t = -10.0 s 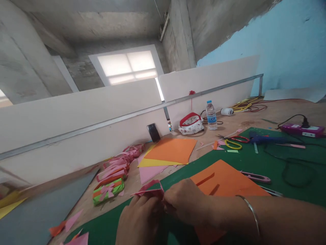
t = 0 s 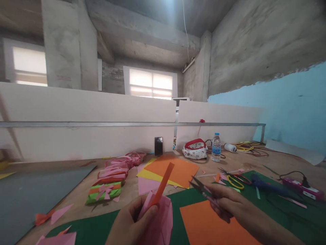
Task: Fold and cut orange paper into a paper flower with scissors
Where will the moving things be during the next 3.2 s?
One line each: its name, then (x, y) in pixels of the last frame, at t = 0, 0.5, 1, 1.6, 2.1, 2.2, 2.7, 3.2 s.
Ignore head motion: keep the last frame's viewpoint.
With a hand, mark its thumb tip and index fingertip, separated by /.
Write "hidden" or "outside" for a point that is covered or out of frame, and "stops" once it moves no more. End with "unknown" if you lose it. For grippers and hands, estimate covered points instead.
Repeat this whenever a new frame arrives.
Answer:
folded pink paper craft: (160, 219) (156, 217) (161, 223) (164, 229) (166, 230) stops
orange paper strip: (162, 185) (158, 182) (164, 189) (167, 193) (169, 195) stops
pink thread snips: (204, 191) (179, 189) (174, 202) (175, 204) (174, 205) stops
left hand: (159, 202)/(159, 202) (157, 201)/(157, 200) (162, 209)/(163, 213) (163, 214)/(163, 222) (166, 216)/(164, 225) stops
right hand: (217, 204)/(207, 199) (180, 198)/(175, 201) (180, 201)/(178, 222) (178, 205)/(179, 223) (177, 205)/(180, 229) (177, 205)/(181, 229) (178, 205)/(179, 229) (178, 206)/(184, 229)

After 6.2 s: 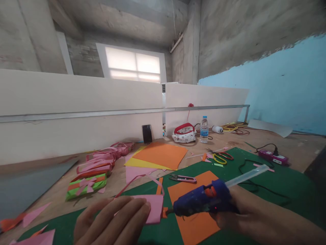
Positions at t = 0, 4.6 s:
blue hot glue gun: (206, 199) (242, 165)
right hand: (219, 225)/(194, 204) (145, 210)/(154, 208)

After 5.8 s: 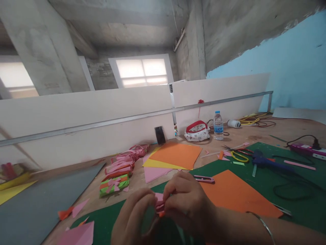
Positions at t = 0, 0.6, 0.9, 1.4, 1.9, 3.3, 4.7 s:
folded pink paper craft: (159, 202) (157, 234) (159, 215) (159, 212) (162, 208) (161, 206) (162, 190)
right hand: (166, 205)/(168, 215) (165, 229)/(171, 241) (168, 212)/(166, 220) (170, 215)/(165, 215) (170, 211)/(170, 200) (170, 210)/(169, 219) (172, 206)/(179, 211)

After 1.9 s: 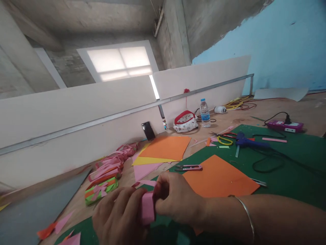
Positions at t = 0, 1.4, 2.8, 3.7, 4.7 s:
folded pink paper craft: (148, 206) (146, 205) (150, 186) (146, 200) (137, 205)
left hand: (141, 205)/(145, 193) (140, 202)/(142, 187) (128, 197)/(127, 210) (128, 191)/(125, 196) (155, 199)/(149, 226)
right hand: (155, 208)/(155, 197) (154, 207)/(154, 216) (161, 200)/(169, 203) (167, 191)/(172, 192) (149, 205)/(161, 215)

